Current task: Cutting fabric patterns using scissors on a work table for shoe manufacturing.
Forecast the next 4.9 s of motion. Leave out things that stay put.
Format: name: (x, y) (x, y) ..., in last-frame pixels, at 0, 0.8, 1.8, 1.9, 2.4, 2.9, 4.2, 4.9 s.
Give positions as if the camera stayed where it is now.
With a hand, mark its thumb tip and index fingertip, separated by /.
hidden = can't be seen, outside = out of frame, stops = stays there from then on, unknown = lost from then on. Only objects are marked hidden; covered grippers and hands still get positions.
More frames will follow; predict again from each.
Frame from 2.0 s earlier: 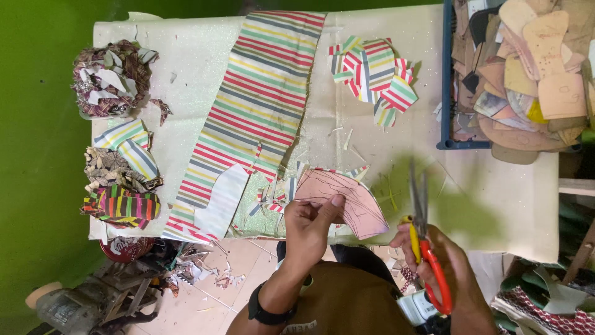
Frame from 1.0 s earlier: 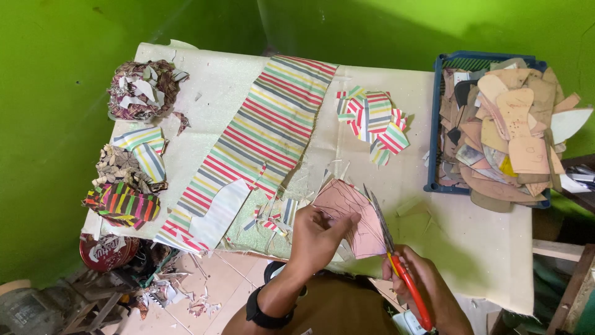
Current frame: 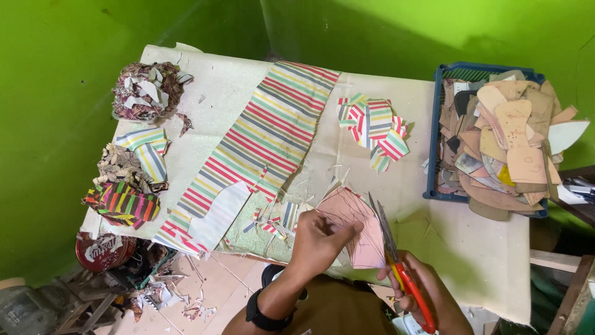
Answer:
scissors with red and yellow handles: (394, 260) (387, 263) (387, 265) (387, 266) (387, 267) (386, 264) (385, 257) (367, 245)
pink pattern template with striped fabric piece: (354, 224) (352, 229) (352, 233) (351, 233) (350, 239) (347, 240) (348, 249) (347, 251)
left hand: (359, 225)/(356, 230) (355, 227)/(351, 231) (354, 230)/(355, 230) (354, 231)/(355, 228) (353, 235)/(353, 232) (352, 239)/(351, 237) (352, 250)/(352, 237) (349, 249)/(350, 246)
right hand: (403, 299)/(386, 274) (384, 299)/(378, 273) (412, 310)/(381, 263) (410, 309)/(377, 268) (391, 319)/(381, 272) (391, 326)/(382, 269) (386, 276)/(381, 262) (361, 263)/(368, 244)

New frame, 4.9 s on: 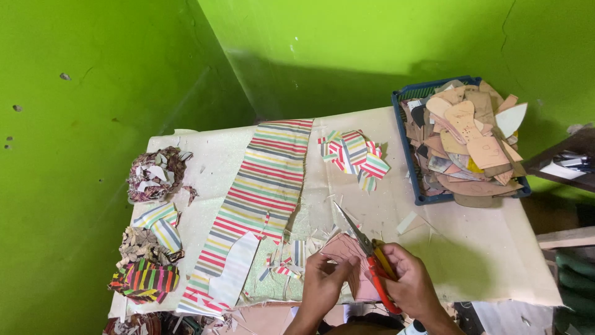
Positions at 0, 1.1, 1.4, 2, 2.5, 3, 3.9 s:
scissors with red and yellow handles: (371, 255) (398, 279) (396, 280) (394, 277) (392, 276) (392, 277) (387, 273)
left hand: (354, 261)/(354, 258) (346, 244)/(348, 239) (354, 245)/(356, 241) (353, 241)/(355, 237) (350, 240)/(352, 240) (348, 244)/(351, 240) (351, 246)/(352, 240)
right hand: (369, 273)/(372, 255) (401, 303)/(392, 282) (398, 305)/(390, 279) (411, 269)/(397, 279) (391, 303)/(390, 282) (399, 275)/(398, 282) (403, 310)/(381, 277)

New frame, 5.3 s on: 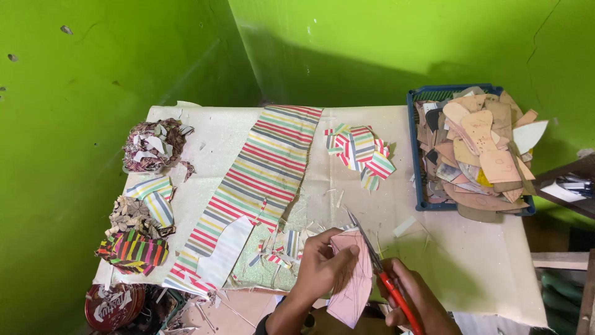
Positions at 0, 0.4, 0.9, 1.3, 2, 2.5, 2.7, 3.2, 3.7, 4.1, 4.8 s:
scissors with red and yellow handles: (381, 271) (381, 267) (394, 252) (377, 245) (336, 254) (321, 240) (297, 236) (295, 243) (285, 277) (287, 283) (285, 276)
pink pattern template with striped fabric piece: (351, 276) (351, 277) (348, 283) (333, 297) (287, 288) (261, 244) (242, 237) (231, 237) (234, 226) (240, 233) (231, 234)
left hand: (356, 249)/(358, 244) (356, 249)/(360, 243) (359, 257)/(358, 256) (348, 278)/(345, 272) (287, 278)/(292, 276) (223, 261)/(245, 256) (249, 255)/(259, 237) (246, 244)/(251, 235) (250, 233)/(250, 224) (255, 240)/(258, 234) (245, 239)/(247, 235)
right hand: (387, 321)/(376, 277) (385, 311)/(384, 280) (391, 273)/(397, 256) (368, 268)/(376, 244) (323, 271)/(333, 253) (299, 249)/(313, 239) (278, 244)/(292, 234) (277, 253)/(290, 243) (271, 297)/(282, 276) (272, 299)/(284, 284) (267, 295)/(283, 288)

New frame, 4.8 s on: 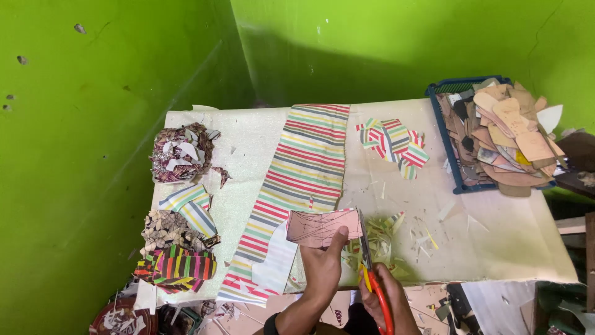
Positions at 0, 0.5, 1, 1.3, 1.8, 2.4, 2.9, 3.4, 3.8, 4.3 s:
scissors with red and yellow handles: (368, 266) (380, 265) (420, 254) (463, 242) (489, 240) (506, 225) (483, 204) (454, 208) (422, 216) (400, 209)
pink pattern template with striped fabric piece: (324, 227) (332, 231) (365, 239) (406, 241) (449, 241) (461, 230) (446, 214) (415, 219) (385, 216) (365, 206)
left hand: (344, 230)/(340, 227) (352, 235)/(344, 228) (389, 245)/(385, 236) (433, 254)/(430, 245) (455, 224)/(456, 214) (465, 212)/(447, 189) (441, 193)/(433, 174) (401, 200)/(402, 194) (380, 218)/(373, 209) (365, 208)/(357, 197)
right hand: (361, 287)/(361, 280) (375, 294)/(371, 276) (407, 268)/(411, 252) (441, 257)/(450, 234) (473, 253)/(481, 236) (490, 241)/(496, 224) (470, 223)/(475, 210) (441, 224)/(446, 212) (408, 230)/(418, 219) (387, 221)/(398, 209)

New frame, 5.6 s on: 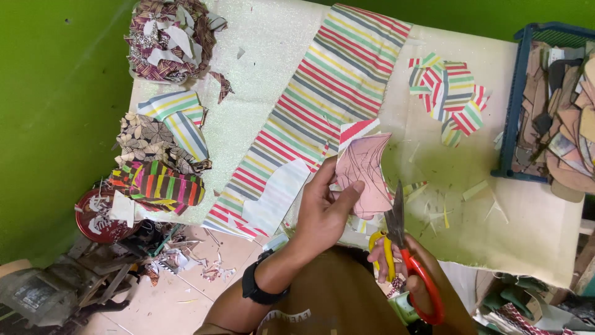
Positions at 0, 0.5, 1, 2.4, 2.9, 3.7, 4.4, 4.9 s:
scissors with red and yellow handles: (402, 248) (398, 258) (390, 265) (411, 298) (413, 300) (402, 284) (398, 275) (392, 264)
pink pattern template with striped fabric piece: (363, 171) (361, 185) (359, 203) (386, 232) (386, 238) (379, 234) (373, 229) (367, 222)
left hand: (361, 183)/(360, 158) (359, 195)/(357, 170) (357, 212)/(354, 185) (381, 241)/(384, 222) (381, 246)/(384, 222) (374, 243)/(377, 222) (369, 239)/(372, 216) (364, 228)/(365, 206)
right hand: (414, 272)/(378, 238) (405, 294)/(383, 255) (388, 300)/(383, 270) outside/(390, 291) outside/(392, 285) outside/(384, 281) outside/(376, 271) outside/(373, 266)

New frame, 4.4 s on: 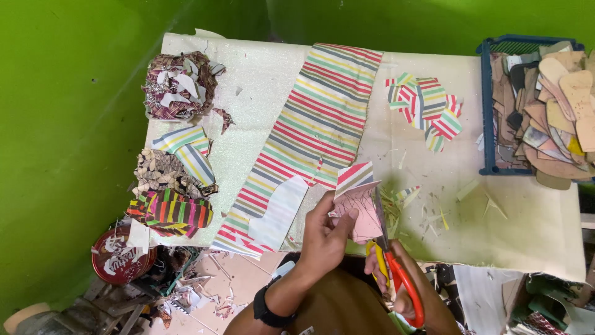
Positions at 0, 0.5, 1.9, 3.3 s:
scissors with red and yellow handles: (387, 248) (381, 239) (421, 213) (418, 209)
pink pattern template with striped fabric piece: (358, 205) (353, 200) (398, 188) (424, 222)
left hand: (356, 214)/(356, 194) (351, 205)/(349, 187) (397, 192)/(394, 174) (431, 236)/(401, 194)
right hand: (407, 310)/(371, 253) (404, 297)/(368, 250) (434, 261)/(414, 227) (425, 228)/(434, 212)

